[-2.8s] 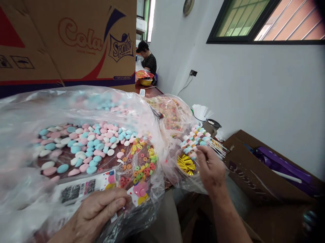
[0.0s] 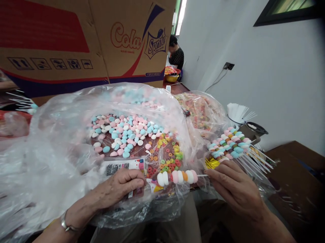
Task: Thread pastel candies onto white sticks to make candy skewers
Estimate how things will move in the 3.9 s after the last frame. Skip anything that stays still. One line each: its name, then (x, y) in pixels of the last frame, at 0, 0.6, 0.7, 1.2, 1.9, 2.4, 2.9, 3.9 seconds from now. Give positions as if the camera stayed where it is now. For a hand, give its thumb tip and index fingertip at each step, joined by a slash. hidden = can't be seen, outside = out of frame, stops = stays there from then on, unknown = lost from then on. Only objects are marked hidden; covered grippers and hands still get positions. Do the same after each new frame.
clear printed candy wrapper: (148, 184) (146, 179) (146, 179) (147, 176) (148, 177) (145, 177) (141, 182) (137, 211)
pink, white and orange candy skewer: (181, 177) (184, 172) (183, 173) (179, 176) (173, 177) (171, 173) (165, 181) (156, 202)
left hand: (144, 181)/(141, 192) (144, 178)/(143, 190) (144, 178)/(142, 190) (145, 178)/(144, 185) (144, 175)/(139, 186) (143, 178)/(138, 188) (139, 180)/(132, 191) (151, 236)/(145, 223)
right hand: (213, 177)/(204, 175) (216, 177)/(208, 173) (216, 177)/(207, 173) (210, 181)/(202, 177) (200, 174)/(202, 187) (197, 173)/(202, 186) (194, 175)/(199, 188) (187, 183)/(192, 196)

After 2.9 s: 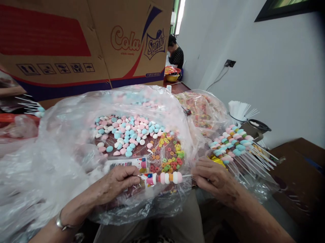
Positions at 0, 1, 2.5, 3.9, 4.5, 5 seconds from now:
clear printed candy wrapper: (143, 180) (140, 207) (125, 203) (143, 185) (143, 186) (140, 185)
pink, white and orange candy skewer: (167, 178) (158, 199) (144, 189) (147, 183) (144, 183) (143, 181)
left hand: (141, 178)/(135, 188) (154, 230)/(148, 218) (138, 235)/(143, 208) (157, 194)/(153, 189) (152, 166)/(150, 180) (152, 167)/(145, 176)
right hand: (195, 172)/(200, 185) (188, 179)/(193, 193) (169, 172)/(163, 175) (158, 179)/(161, 186) (156, 162)/(158, 168) (148, 170)/(149, 174)

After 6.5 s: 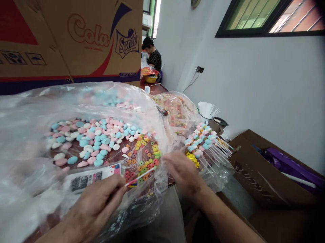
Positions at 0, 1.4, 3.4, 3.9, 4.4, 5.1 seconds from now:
clear printed candy wrapper: hidden (111, 203) (96, 168) hidden hidden hidden
pink, white and orange candy skewer: hidden (114, 195) (96, 170) hidden hidden hidden
gold twist tie: hidden (124, 172) (94, 190) hidden hidden hidden
clear printed candy wrapper: hidden (76, 184) hidden (92, 186) (99, 185) (105, 188)
right hand: (166, 164)/(162, 167) (128, 179)/(127, 186) (95, 186)/(100, 194) (117, 169)/(111, 168) (120, 162)/(115, 165) (114, 165)/(111, 168)

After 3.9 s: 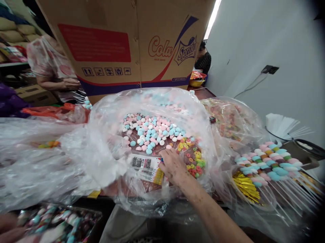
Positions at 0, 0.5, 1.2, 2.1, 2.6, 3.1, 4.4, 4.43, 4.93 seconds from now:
clear printed candy wrapper: (145, 167) (148, 169) (156, 174) (160, 168) (164, 171) hidden (167, 176) (166, 175) (166, 179)
pink, blue and green candy skewer: hidden hidden hidden hidden hidden hidden (191, 177) (191, 174) (182, 178)
right hand: (162, 161)/(158, 159) (165, 157)/(160, 158) (163, 157)/(160, 159) (170, 157)/(174, 168) (272, 164)/(263, 160) outside/(320, 183) (228, 179)/(218, 179) (226, 178)/(217, 179) (213, 176)/(210, 185)

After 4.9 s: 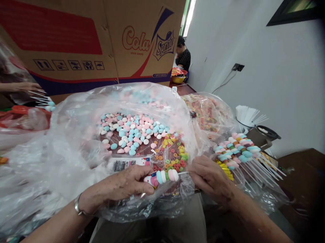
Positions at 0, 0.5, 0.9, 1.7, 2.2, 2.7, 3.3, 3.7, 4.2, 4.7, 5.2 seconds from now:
clear printed candy wrapper: (148, 181) (147, 177) (153, 186) (153, 181) (144, 195) (138, 203) (138, 208) (159, 189) (159, 185) (154, 191) (154, 196)
pink, blue and green candy skewer: (166, 176) (164, 175) (161, 185) (155, 179) (147, 189) (143, 198) (142, 207) (161, 186) (159, 181) (156, 187) (157, 191)
left hand: (156, 191)/(156, 189) (151, 185)/(152, 180) (164, 203)/(161, 191) (162, 163)/(155, 177) (158, 170)/(155, 176) (159, 184)/(158, 197) (163, 199)/(153, 209) (159, 190)/(165, 202) (164, 182)/(157, 193) (164, 185)/(158, 195) (165, 187)/(159, 199)
right hand: (193, 169)/(191, 178) (192, 175)/(197, 187) (184, 176)/(182, 184) (164, 166)/(165, 163) (157, 174)/(158, 171) (160, 174)/(157, 182) (161, 197)/(159, 194) (195, 174)/(191, 180) (224, 168)/(223, 173) (229, 167)/(227, 171) (231, 167)/(227, 170)

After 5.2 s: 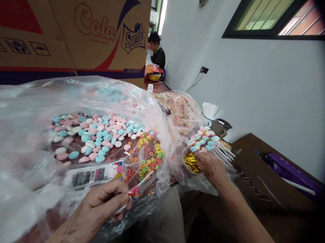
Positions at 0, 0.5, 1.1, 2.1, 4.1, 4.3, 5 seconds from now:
clear printed candy wrapper: (122, 206) (126, 208) (121, 198) (120, 155) hidden hidden hidden
pink, blue and green candy skewer: (125, 199) (131, 200) (122, 193) (119, 160) hidden hidden hidden
gold twist tie: hidden (147, 172) (127, 174) (120, 173) hidden hidden hidden
clear printed candy wrapper: (95, 178) (95, 178) (95, 178) hidden hidden (109, 184) (109, 183)
left hand: (134, 193)/(128, 207) (141, 182)/(135, 191) (129, 177)/(125, 183) (96, 150)/(122, 166) unknown
right hand: (199, 157)/(196, 161) (156, 171)/(153, 178) (131, 185)/(127, 185) (125, 168)/(127, 177) unknown

